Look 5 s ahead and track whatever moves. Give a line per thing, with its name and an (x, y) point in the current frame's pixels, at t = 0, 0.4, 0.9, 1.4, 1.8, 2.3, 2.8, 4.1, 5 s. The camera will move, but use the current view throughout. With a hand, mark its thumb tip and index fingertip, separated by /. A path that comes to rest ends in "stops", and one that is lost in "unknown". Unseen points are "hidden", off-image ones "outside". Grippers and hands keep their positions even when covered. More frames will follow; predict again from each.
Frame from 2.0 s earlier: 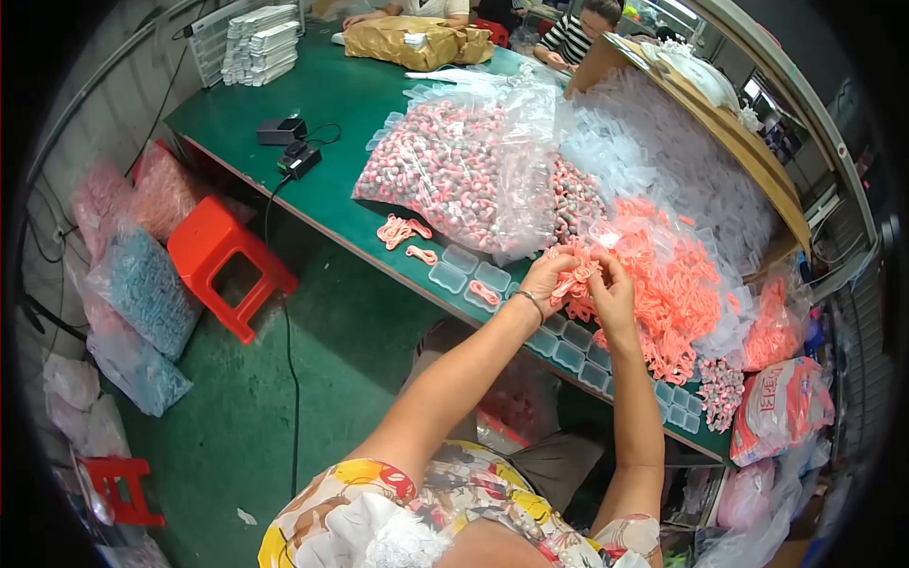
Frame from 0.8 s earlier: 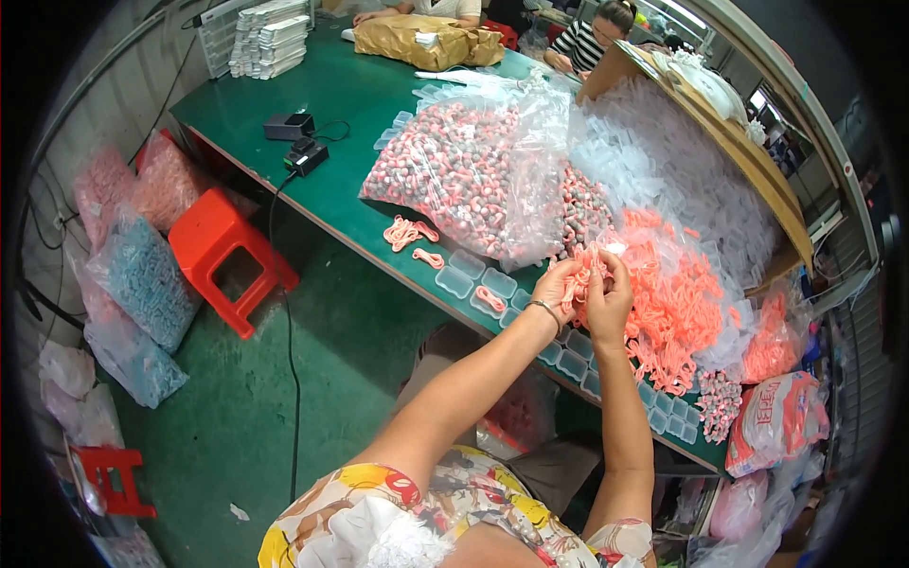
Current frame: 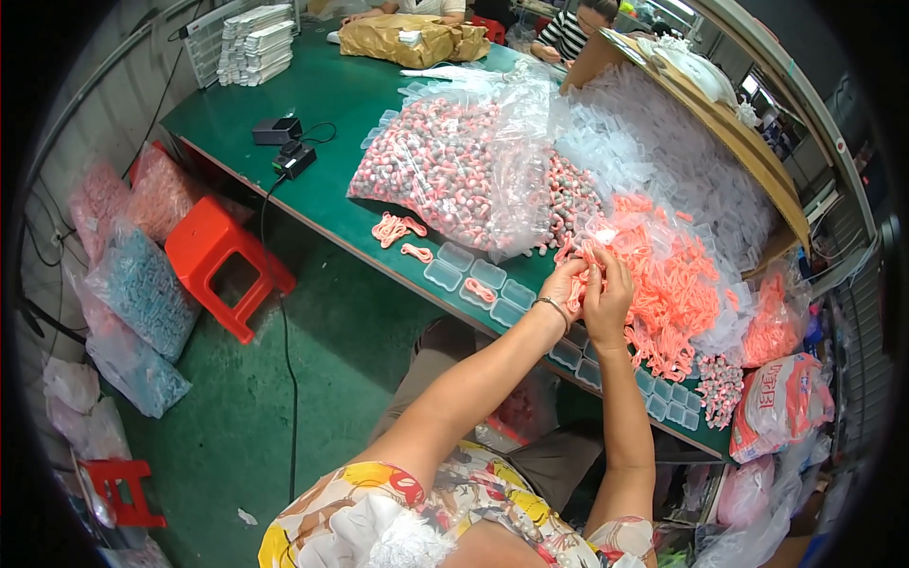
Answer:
bunch of orange cords: (577, 288) (569, 289) (534, 305) (434, 263) (404, 264) (408, 266) (430, 269) (435, 281) (467, 289)
coiled orange cord: hidden (573, 252) (597, 252) (477, 270) (436, 263) (429, 259) hidden hidden (440, 268)
left hand: (581, 257)/(590, 254) (570, 252)/(580, 248) (544, 269)/(549, 264) (433, 229)/(437, 215) (399, 238)/(402, 224) (401, 242)/(403, 232) (426, 242)/(428, 235) (435, 246)/(438, 239) (470, 257)/(472, 253)
right hand: (594, 267)/(597, 252) (583, 265)/(583, 251) (605, 259)/(604, 246) (493, 276)/(493, 264) (454, 273)/(456, 267) (442, 275)/(445, 268) (459, 255)/(460, 239) (509, 307)/(515, 299) (517, 307)/(520, 299)

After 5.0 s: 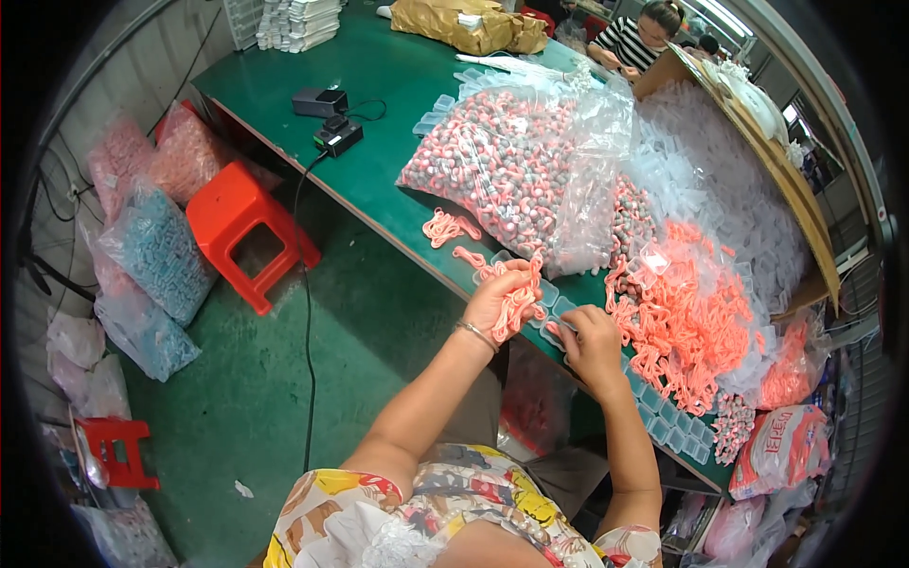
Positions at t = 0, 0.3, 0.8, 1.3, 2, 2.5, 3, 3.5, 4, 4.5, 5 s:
bunch of orange cords: (517, 302) (544, 324) (556, 332) (539, 319) (541, 329) (545, 325) (565, 343) (582, 342) (585, 348) (579, 333) (572, 339)
coiled orange cord: hidden (571, 295) (586, 303) (625, 311) (580, 354) (581, 350) (592, 360) stops
coiled orange cord: hidden hidden hidden hidden hidden hidden hidden hidden (593, 361) (629, 362) (596, 369)
left hand: (525, 270)/(527, 265) (557, 291)/(561, 286) (573, 300)/(578, 296) (553, 286)/(563, 281) (553, 291)/(567, 287) (560, 289)/(569, 287) (577, 309)/(585, 306) (588, 303)/(593, 301) (587, 305)/(593, 305) (582, 288)/(590, 290) (578, 296)/(586, 296)
right hand: (564, 326)/(568, 319) (578, 302)/(580, 285) (585, 307)/(588, 295) (634, 316)/(632, 301) (580, 364)/(590, 356) (584, 357)/(590, 355) (599, 361)/(607, 352) (598, 360)/(605, 347) (602, 371)/(609, 362) (635, 372)/(643, 359) (607, 378)/(613, 374)

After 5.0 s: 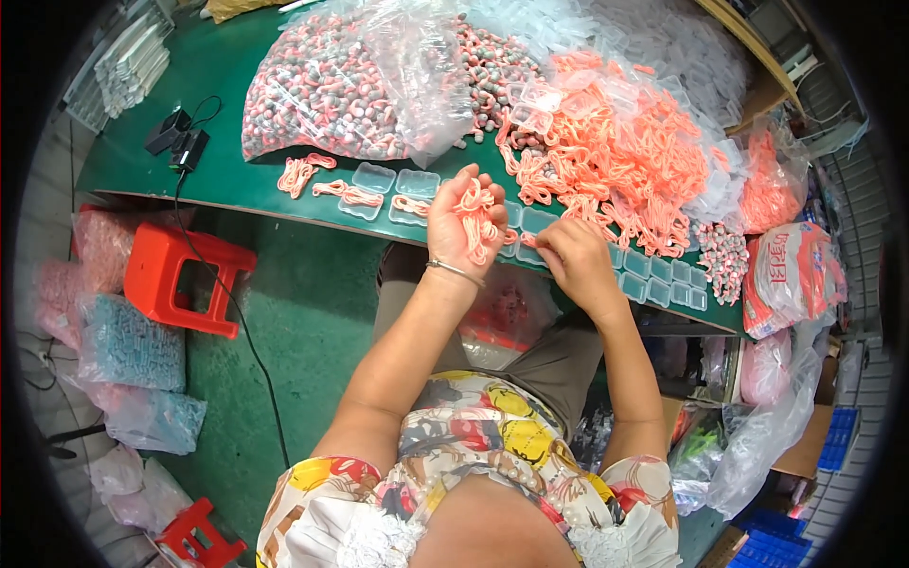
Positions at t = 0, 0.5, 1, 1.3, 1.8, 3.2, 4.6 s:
bunch of orange cords: (476, 220) (486, 218) (507, 207) (491, 208) (514, 221) (548, 230) (583, 245)
coiled orange cord: hidden hidden (520, 244) (578, 249) (570, 263) (586, 264) (586, 264)
left hand: (459, 171)/(472, 167) (468, 169)/(477, 167) (488, 173)/(495, 166) (473, 167)/(482, 163) (504, 180)/(508, 175) (539, 195)/(550, 192) (572, 211)/(590, 208)
right hand: (542, 248)/(546, 241) (541, 243)/(546, 235) (534, 253)/(534, 239) (591, 258)/(590, 250) (578, 264)/(583, 259) (609, 279)/(613, 271) (586, 266)/(592, 257)

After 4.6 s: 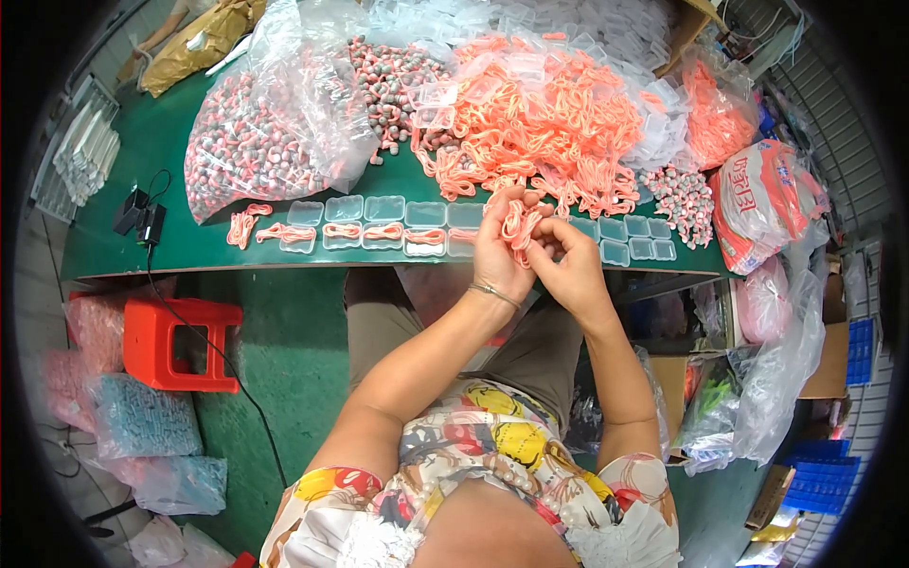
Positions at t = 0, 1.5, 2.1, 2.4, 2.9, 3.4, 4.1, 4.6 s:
bunch of orange cords: (517, 227) (527, 236) (531, 230) (529, 229) (537, 238) (552, 243) (578, 265) (578, 261)
coiled orange cord: (528, 234) (580, 251) stops
coiled orange cord: hidden hidden (582, 246) (620, 247) stops
coiled orange cord: hidden hidden hidden hidden hidden hidden (614, 239) (667, 228)
left hand: (496, 197)/(515, 189) (516, 200)/(532, 198) (521, 202)/(538, 198) (519, 202)/(535, 199) (531, 209)/(544, 210) (540, 215)/(562, 218) (585, 245)/(591, 243) (582, 249)/(584, 245)
right hand: (524, 248)/(528, 237) (590, 248)/(594, 243) (582, 254)/(585, 254) (622, 253)/(630, 249) (616, 249)/(622, 244) (599, 249)/(602, 228) (609, 249)/(612, 233) (673, 227)/(670, 222)

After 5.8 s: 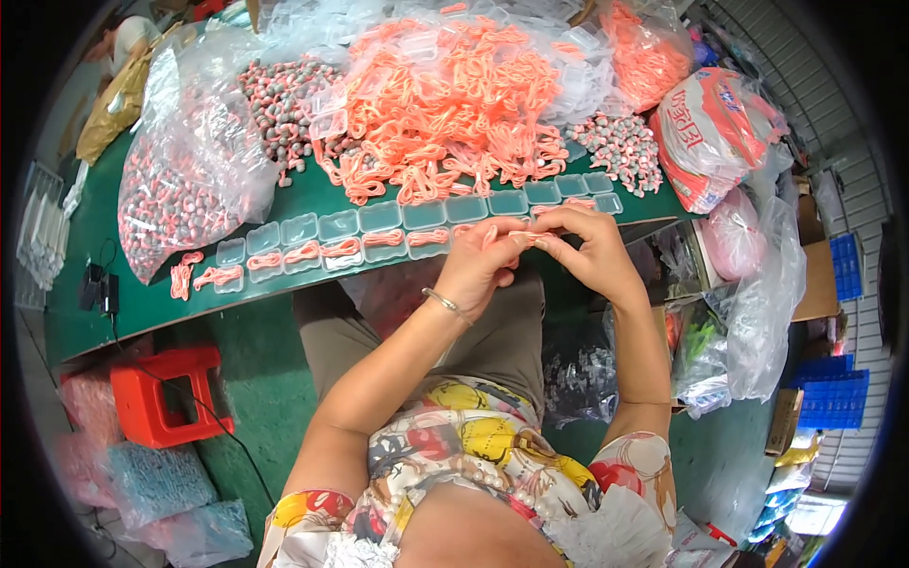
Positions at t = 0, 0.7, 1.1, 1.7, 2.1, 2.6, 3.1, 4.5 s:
bunch of orange cords: (497, 241) hidden hidden (466, 252) (372, 208) hidden hidden hidden
coiled orange cord: (525, 236) (604, 201) stops
left hand: (523, 235)/(527, 229) (505, 241)/(511, 235) (497, 235)/(507, 231) (452, 221)/(480, 219) (374, 196)/(385, 186) (359, 134)/(363, 109) (375, 150)/(377, 114) (322, 168)/(319, 164)
right hand: (540, 241)/(540, 226) (610, 200)/(613, 193) (612, 202)/(611, 194) (468, 250)/(463, 222) (458, 247)/(451, 217) (490, 277)/(486, 267) (490, 284)/(486, 276) (476, 297)/(470, 289)

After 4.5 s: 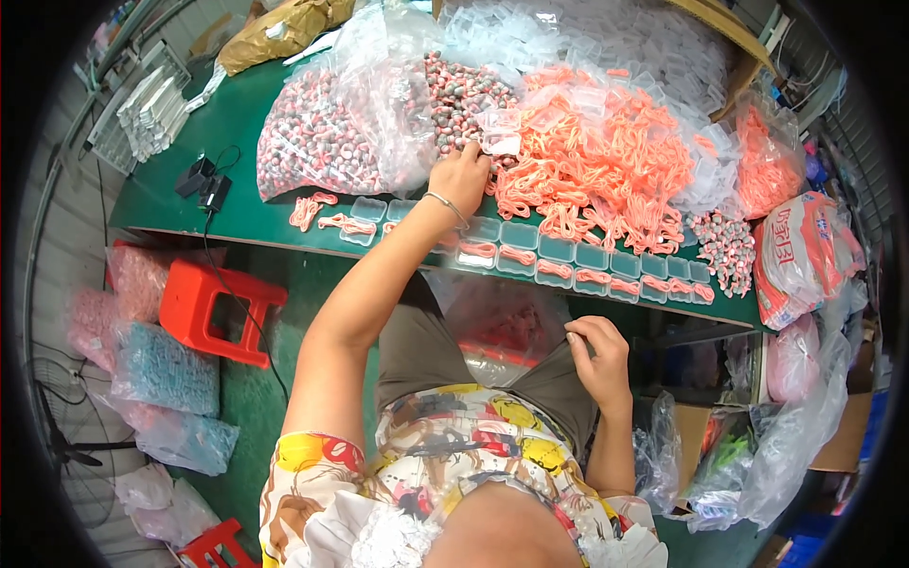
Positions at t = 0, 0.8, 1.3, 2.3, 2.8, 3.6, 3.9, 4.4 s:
pink and grey earplugs: (480, 158) (481, 176) (500, 173) (545, 265) (621, 288) hidden hidden hidden
pink and grey earplug: hidden hidden hidden (698, 244) (716, 262) (701, 291) hidden hidden
left hand: (478, 173)/(477, 168) (479, 183)/(484, 175) (502, 172)/(509, 163) (543, 269)/(546, 260) (619, 294)/(621, 286) (690, 290)/(691, 290) stops
right hand: (576, 335)/(574, 327) (585, 337)/(585, 330) (641, 334)/(642, 325) (700, 252)/(702, 251) (715, 266)/(717, 266) (699, 299)/(706, 294) stops

